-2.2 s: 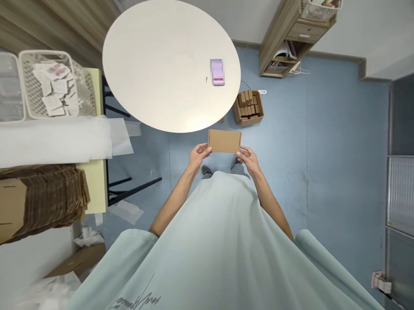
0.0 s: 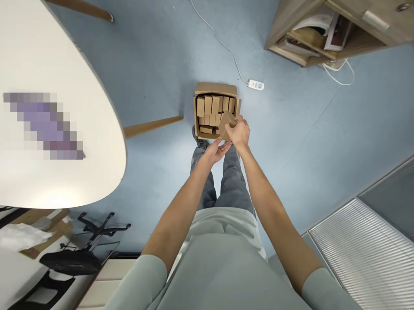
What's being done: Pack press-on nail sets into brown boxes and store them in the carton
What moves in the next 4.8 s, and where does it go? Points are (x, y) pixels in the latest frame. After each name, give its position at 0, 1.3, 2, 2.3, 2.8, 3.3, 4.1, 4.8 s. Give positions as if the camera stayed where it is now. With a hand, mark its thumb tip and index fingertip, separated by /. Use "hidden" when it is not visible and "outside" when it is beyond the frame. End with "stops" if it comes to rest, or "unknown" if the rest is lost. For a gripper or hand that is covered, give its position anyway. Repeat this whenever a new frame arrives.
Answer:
small brown cardboard box: (227, 126) (227, 114) hidden hidden hidden hidden hidden hidden
left hand: (222, 137)/(222, 137) (220, 120)/(221, 118) (228, 147)/(228, 145) (221, 184)/(222, 179) (143, 266)/(156, 240) outside outside outside
right hand: (227, 121)/(231, 119) (222, 109)/(226, 101) (239, 146)/(239, 137) (251, 176)/(250, 160) (216, 251)/(223, 216) outside/(61, 303) outside outside

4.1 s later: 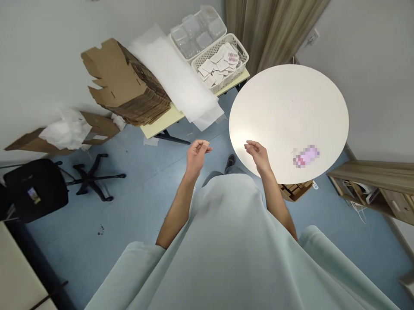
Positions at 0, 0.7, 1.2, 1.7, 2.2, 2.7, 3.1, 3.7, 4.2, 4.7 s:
white card of dark press-on nails: hidden hidden hidden (218, 73) (251, 104) (248, 110) (245, 109) (243, 105) (240, 102) (246, 100)
left hand: (209, 140)/(208, 145) (207, 82)/(208, 80) (212, 85)/(214, 87) (219, 67)/(216, 68) (251, 95)/(245, 100) (254, 94)/(261, 107) (254, 106)/(254, 105) (243, 99)/(244, 99) (241, 92)/(249, 101) (249, 98)/(252, 95)
right hand: (245, 144)/(246, 143) (226, 116)/(230, 121) (228, 122)/(232, 129) (234, 100)/(236, 107) (254, 107)/(249, 119) (253, 113)/(244, 124) (242, 110)/(243, 120) (245, 105)/(244, 118) (243, 100)/(238, 111) (243, 103)/(241, 112)

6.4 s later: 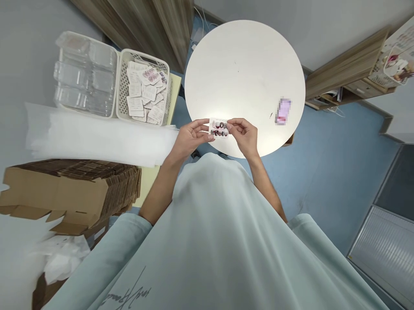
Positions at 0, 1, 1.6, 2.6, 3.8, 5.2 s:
white card of dark press-on nails: (219, 128) (219, 127) (222, 134) (231, 131) hidden hidden
left hand: (217, 137)/(213, 121) (225, 138)/(217, 119) (216, 138)/(221, 131) (228, 131)/(224, 128) (159, 120)/(161, 113) (114, 79)/(79, 50)
right hand: (227, 124)/(226, 123) (221, 126)/(224, 128) (229, 128)/(228, 131) (241, 130)/(239, 134) (197, 124)/(199, 122) (157, 110)/(167, 110)

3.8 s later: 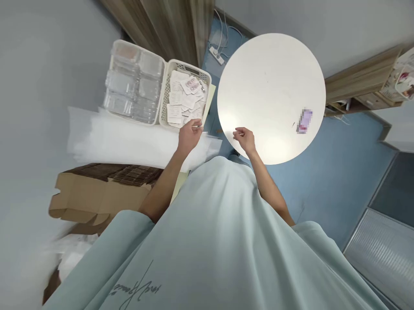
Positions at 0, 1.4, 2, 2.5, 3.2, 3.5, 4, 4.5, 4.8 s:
clear hinged plastic case: hidden (147, 79) (252, 142) (271, 149) (275, 143) (265, 142) (228, 146) (222, 149) (229, 146)
left hand: (201, 128)/(202, 121) (167, 90)/(142, 62) (252, 154)/(252, 128) (276, 158)/(266, 139) (273, 157)/(268, 140) (270, 150)/(263, 139) (230, 149)/(225, 141) (224, 153)/(218, 144) (230, 148)/(225, 139)
right hand: (234, 132)/(234, 130) (213, 123)/(215, 121) (255, 153)/(256, 144) (274, 157)/(273, 150) (284, 139)/(275, 142) (271, 136)/(264, 140) (239, 139)/(241, 132) (239, 138)/(238, 132) (247, 136)/(249, 134)

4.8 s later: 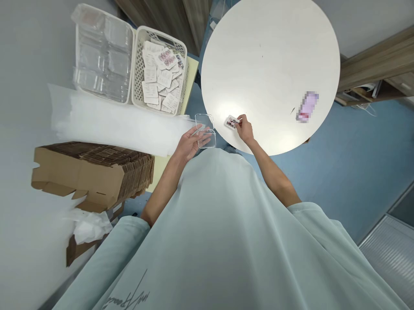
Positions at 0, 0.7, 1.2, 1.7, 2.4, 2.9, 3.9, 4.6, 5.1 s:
white card of dark press-on nails: (232, 123) (235, 137) (233, 140) (230, 138) (228, 137) (228, 128) (231, 126) (223, 125) (223, 126)
clear hinged plastic case: (206, 132) (234, 132) (233, 135) (230, 134) (229, 133) (228, 128) (231, 126) (223, 125) (223, 125)
left hand: (204, 133)/(203, 124) (230, 124)/(232, 117) (230, 128)/(233, 121) (227, 126)/(230, 119) (222, 121)/(229, 120) (222, 116)/(228, 113) (225, 133)/(221, 117) (218, 129)/(218, 124) (214, 132)/(214, 125)
right hand: (234, 122)/(237, 120) (239, 137)/(240, 133) (236, 140)/(236, 131) (239, 131)/(237, 127) (243, 114)/(237, 113) (231, 140)/(230, 135) (234, 134)/(235, 137) (226, 129)/(227, 133) (228, 129)/(227, 130)

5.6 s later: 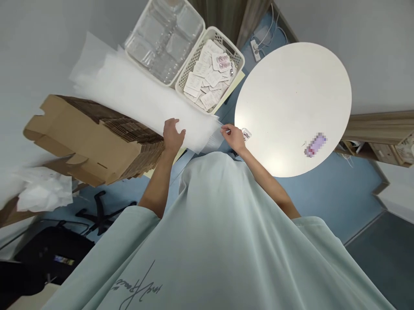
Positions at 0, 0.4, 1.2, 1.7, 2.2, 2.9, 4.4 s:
white card of dark press-on nails: (246, 134) (246, 134) (246, 134) (246, 134) (246, 134) (247, 135) (262, 142)
clear hinged plastic case: (246, 134) (246, 134) (246, 134) (246, 134) (246, 134) (247, 135) (262, 142)
white foam wrapping sheet: (155, 99) (155, 99) (153, 98) (249, 114) (267, 135) (260, 136) (260, 139)
left hand: (188, 130)/(182, 120) (187, 130)/(186, 124) (203, 136)/(202, 130) (237, 112)/(225, 97) (262, 125)/(260, 125) (246, 136)/(246, 126) (260, 149)/(260, 138)
right hand: (221, 130)/(219, 129) (202, 128)/(200, 127) (198, 119)/(204, 128) (279, 142)/(274, 144) (287, 157)/(286, 161) (274, 157)/(274, 160) (272, 148)/(271, 151)

